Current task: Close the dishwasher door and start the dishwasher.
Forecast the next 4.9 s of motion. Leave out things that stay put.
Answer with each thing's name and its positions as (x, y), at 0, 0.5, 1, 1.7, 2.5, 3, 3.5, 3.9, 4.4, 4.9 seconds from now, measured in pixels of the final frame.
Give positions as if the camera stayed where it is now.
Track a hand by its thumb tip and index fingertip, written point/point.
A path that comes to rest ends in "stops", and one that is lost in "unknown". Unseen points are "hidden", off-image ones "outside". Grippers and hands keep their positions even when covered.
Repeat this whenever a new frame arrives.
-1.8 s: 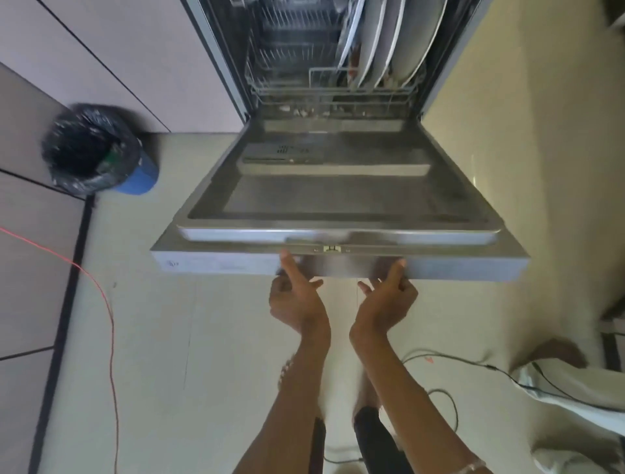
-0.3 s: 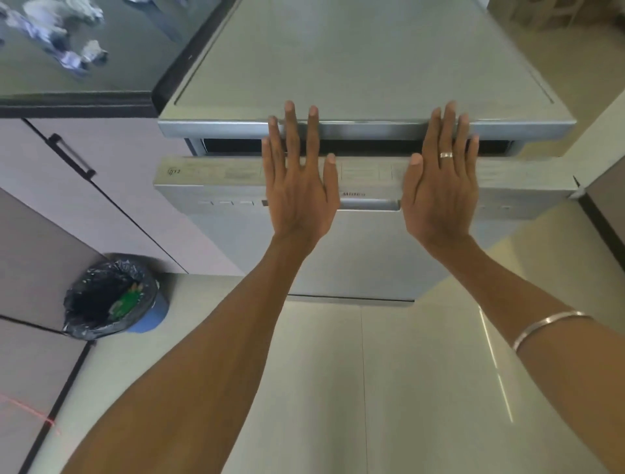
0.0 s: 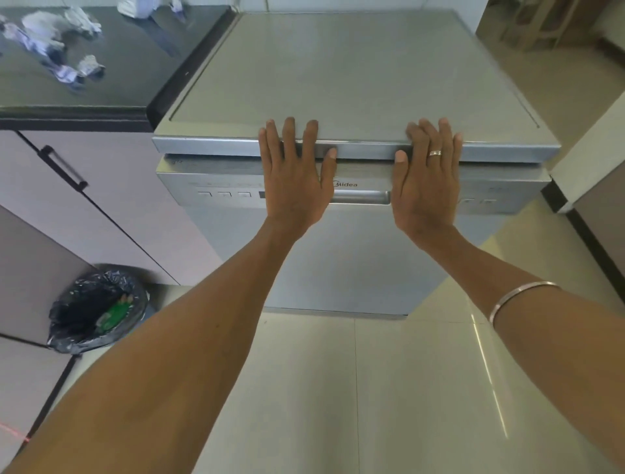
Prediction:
silver dishwasher door: (350, 237) (343, 240) (341, 242) (332, 254) stops
left hand: (330, 153)/(310, 133) (323, 178)/(311, 127) (305, 165)/(310, 134) (282, 150)/(273, 107) outside outside outside outside outside outside
right hand: (411, 149)/(421, 127) (377, 175)/(412, 130) (388, 167)/(410, 134) (437, 122)/(456, 82) outside/(345, 0) outside outside outside outside outside

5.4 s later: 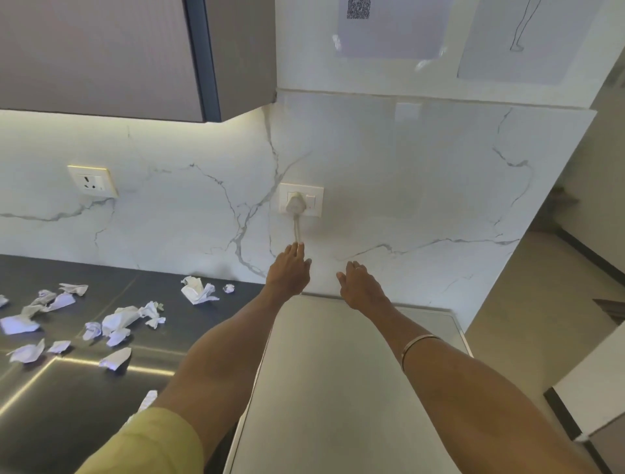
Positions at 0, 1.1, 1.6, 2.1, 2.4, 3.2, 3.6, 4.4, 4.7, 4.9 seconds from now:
left hand: (307, 260)/(299, 244) (257, 405)/(255, 371) outside outside outside outside outside outside outside outside
right hand: (340, 273)/(351, 269) (315, 422)/(334, 403) outside outside outside outside outside outside outside outside

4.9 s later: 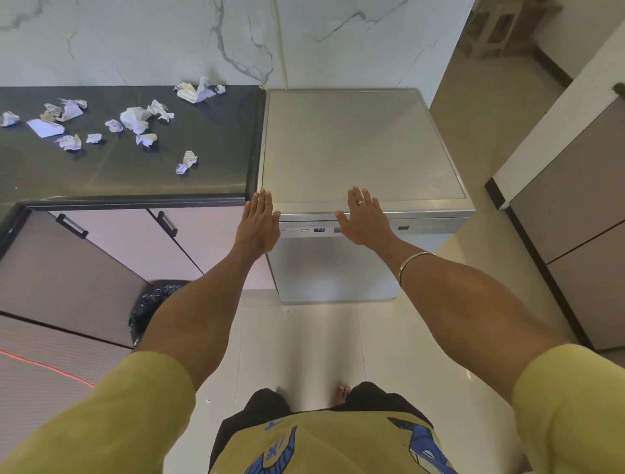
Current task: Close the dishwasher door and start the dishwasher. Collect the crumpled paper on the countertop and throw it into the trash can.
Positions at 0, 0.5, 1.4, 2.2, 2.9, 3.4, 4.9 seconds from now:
small twisted crumpled paper: (186, 162) (186, 162) (186, 162) (186, 162) (182, 160) (171, 145) (116, 152)
left hand: (276, 213)/(266, 194) (277, 204)/(266, 185) (188, 210)/(170, 195) (112, 190)/(96, 178) (125, 141)/(123, 138) (120, 143)/(132, 154) (114, 150)/(116, 141)
right hand: (340, 212)/(354, 192) (341, 200)/(355, 181) (251, 191)/(262, 172) (185, 158)/(183, 151) (181, 164)/(180, 157) (182, 143)/(173, 143) (124, 120)/(121, 108)

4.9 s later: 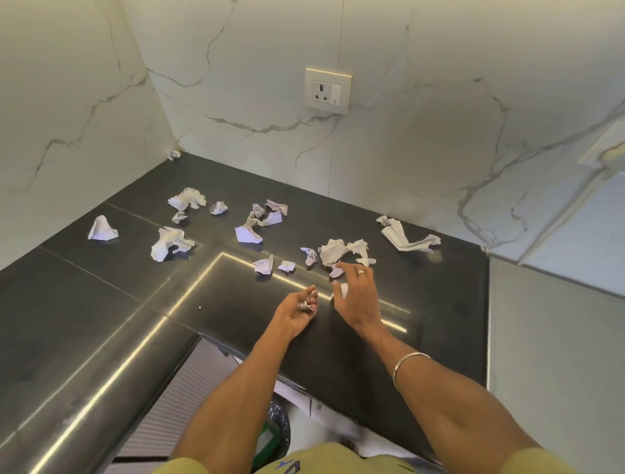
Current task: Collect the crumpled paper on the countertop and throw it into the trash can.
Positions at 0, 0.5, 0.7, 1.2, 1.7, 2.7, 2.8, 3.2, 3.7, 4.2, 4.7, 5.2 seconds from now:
rounded crumpled white paper: (343, 289) (340, 299) (341, 302) (338, 300) (294, 299) (305, 291) (306, 290) (306, 296) (305, 293) (306, 293) (309, 293) (303, 297)
small crumpled paper scrap: (336, 272) (336, 272) (336, 272) (336, 272) (336, 272) (339, 274) (338, 273) (311, 289) hidden hidden hidden hidden
tiny crumpled paper scrap: (365, 261) (365, 261) (365, 261) (365, 261) (365, 261) (365, 261) (365, 261) (365, 261) (365, 261) (364, 259) (337, 283) (312, 298)
left hand: (308, 305)/(314, 293) (316, 298)/(319, 288) (314, 296)/(318, 286) (312, 298)/(315, 287) (301, 285)/(313, 290) (304, 269)/(310, 271) (305, 269)/(311, 272) (302, 271)/(316, 275) (315, 271)/(316, 275) (313, 270)/(314, 273) (315, 269)/(317, 271) (311, 272)/(320, 278)
right hand: (338, 284)/(339, 269) (341, 304)/(343, 288) (339, 308)/(342, 288) (343, 298)/(342, 285) (296, 301)/(294, 305) (336, 276)/(333, 274) (334, 274)/(332, 269) (310, 288)/(303, 288) (340, 261)/(339, 248) (365, 261)/(364, 250) (344, 285)/(335, 277) (307, 291)/(303, 291)

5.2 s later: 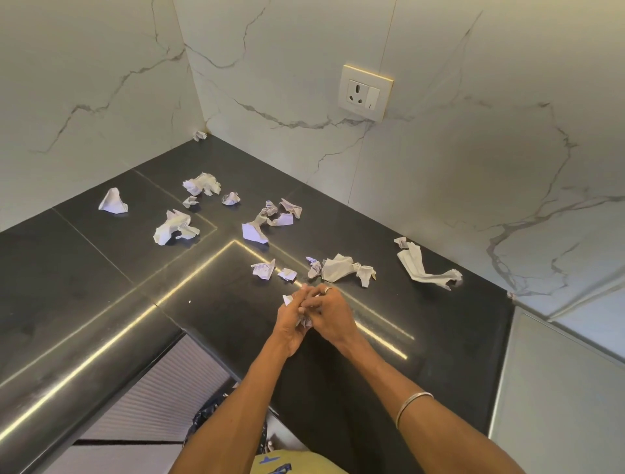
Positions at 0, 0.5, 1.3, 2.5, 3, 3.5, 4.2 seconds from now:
jagged crumpled paper piece: (365, 275) (363, 270) (329, 297) hidden hidden hidden hidden
long crumpled white paper: (421, 269) (421, 269) (421, 269) (416, 258) (413, 270) (388, 296) (391, 298)
left hand: (309, 289)/(319, 296) (303, 284)/(309, 295) (319, 279)/(345, 291) (387, 283)/(376, 286) (387, 281)/(382, 287) (381, 294)/(389, 297) (396, 292)/(392, 295)
right hand: (301, 309)/(297, 308) (357, 273)/(366, 255) (321, 297)/(325, 296) (420, 281)/(420, 261) (420, 293)/(416, 271) (390, 292)/(394, 282) (405, 283)/(400, 282)

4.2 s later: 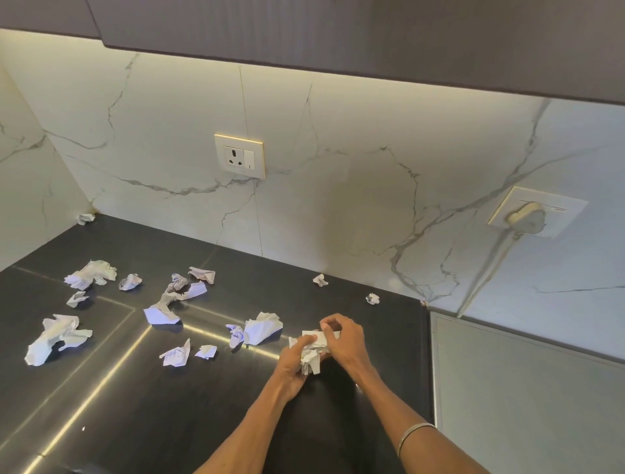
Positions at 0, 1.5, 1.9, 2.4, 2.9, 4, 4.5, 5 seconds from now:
long crumpled white paper: (315, 345) (306, 319) (302, 327) (265, 359) (198, 419) outside outside outside
tiny crumpled paper wad: (320, 281) (319, 285) (333, 307) hidden hidden hidden hidden hidden
left hand: (318, 338)/(318, 340) (302, 319)/(302, 318) (296, 327)/(297, 328) (265, 358)/(266, 355) (170, 407)/(198, 407) outside outside outside
right hand: (324, 325)/(320, 326) (322, 296)/(320, 289) (330, 311)/(330, 298) (274, 337)/(267, 349) (195, 396)/(206, 413) outside outside outside

